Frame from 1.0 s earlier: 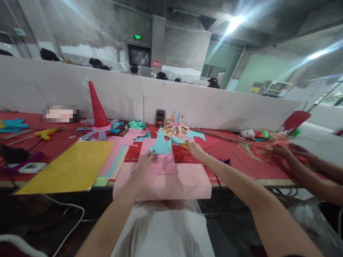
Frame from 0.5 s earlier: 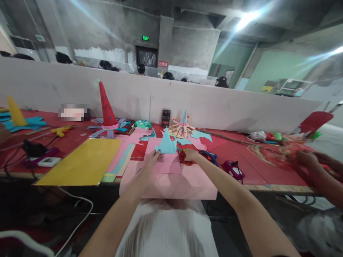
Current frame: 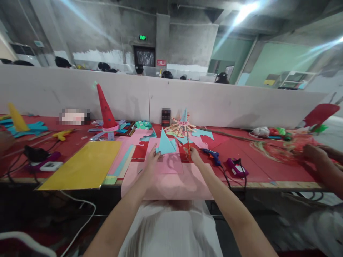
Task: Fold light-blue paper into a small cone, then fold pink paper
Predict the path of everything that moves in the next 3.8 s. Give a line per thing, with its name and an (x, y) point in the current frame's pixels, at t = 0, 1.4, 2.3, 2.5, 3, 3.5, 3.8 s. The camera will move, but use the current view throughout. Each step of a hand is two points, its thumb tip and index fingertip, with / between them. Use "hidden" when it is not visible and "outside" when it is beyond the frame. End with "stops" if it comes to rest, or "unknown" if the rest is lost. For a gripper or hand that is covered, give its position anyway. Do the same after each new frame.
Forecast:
folded light-blue paper: (166, 145) (168, 140) (162, 129) (161, 125) (160, 128) (163, 136) (168, 141)
scissors with red and yellow handles: hidden (176, 146) (176, 152) (176, 153) (182, 150) (188, 155) (190, 155)
left hand: (162, 152)/(156, 143) (172, 143)/(172, 143) (162, 133)/(162, 132) (161, 128)/(161, 128) (158, 132)/(158, 132) (160, 140)/(158, 134) (164, 145)/(163, 139)

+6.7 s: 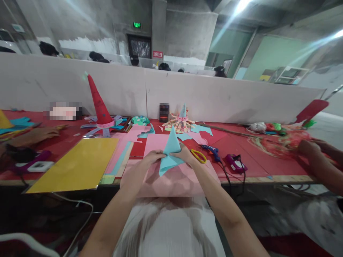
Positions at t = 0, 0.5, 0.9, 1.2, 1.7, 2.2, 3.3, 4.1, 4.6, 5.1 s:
folded light-blue paper: hidden (171, 154) (170, 160) (169, 160) (169, 162) (167, 171) (169, 176) (169, 176) (169, 174) (168, 177)

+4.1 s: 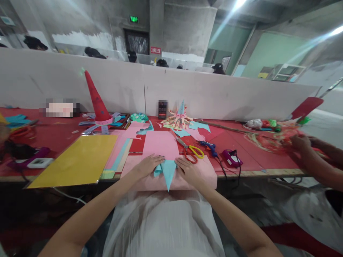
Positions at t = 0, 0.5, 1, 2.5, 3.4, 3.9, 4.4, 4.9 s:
left hand: (157, 165)/(165, 160) (155, 168)/(165, 160) (153, 170)/(165, 161) (150, 167)/(156, 168) (156, 153)/(156, 154) (156, 153)/(155, 153) (155, 154)/(156, 153) (155, 154)/(154, 146)
right hand: (180, 167)/(174, 162) (178, 167)/(174, 160) (171, 165)/(167, 159) (170, 166)/(165, 159) (167, 160)/(164, 153) stops

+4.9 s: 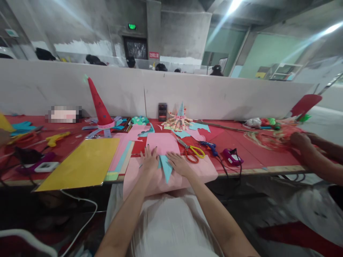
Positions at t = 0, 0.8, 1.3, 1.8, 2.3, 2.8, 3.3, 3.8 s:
folded light-blue paper: (166, 166) (166, 167) (166, 167) (166, 167) (168, 168) (169, 168) (169, 167) (170, 160)
left hand: (157, 155)/(156, 147) (157, 155)/(156, 148) (161, 158)/(159, 154) (158, 156)/(160, 151) (160, 158)/(162, 155) (160, 159)/(164, 157) stops
right hand: (169, 161)/(165, 155) (169, 161)/(165, 155) (169, 161)/(165, 154) (169, 161)/(165, 155) (172, 156)/(167, 155) (176, 154)/(171, 152) (177, 167)/(169, 159) (176, 157)/(176, 159)

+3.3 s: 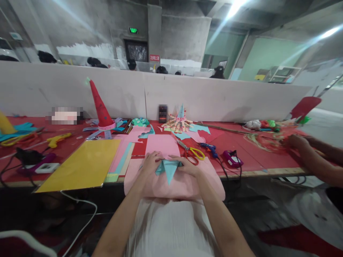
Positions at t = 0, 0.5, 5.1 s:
folded light-blue paper: (169, 168) (170, 162) (172, 155)
left hand: (160, 160)/(164, 159) (162, 160)/(163, 160) (169, 155)/(168, 153)
right hand: (177, 169)/(169, 160) (176, 158)/(176, 161) (174, 151)/(175, 152)

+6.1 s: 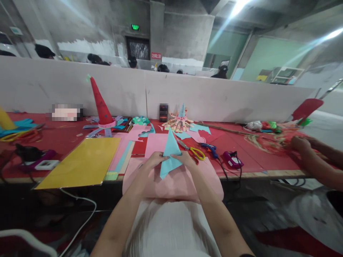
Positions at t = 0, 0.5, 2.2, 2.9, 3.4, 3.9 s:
folded light-blue paper: (170, 155) (170, 155) (170, 155) (165, 146) (162, 137) (157, 119)
right hand: (171, 155)/(174, 155) (171, 155)/(174, 156) (186, 160)/(185, 155) unknown

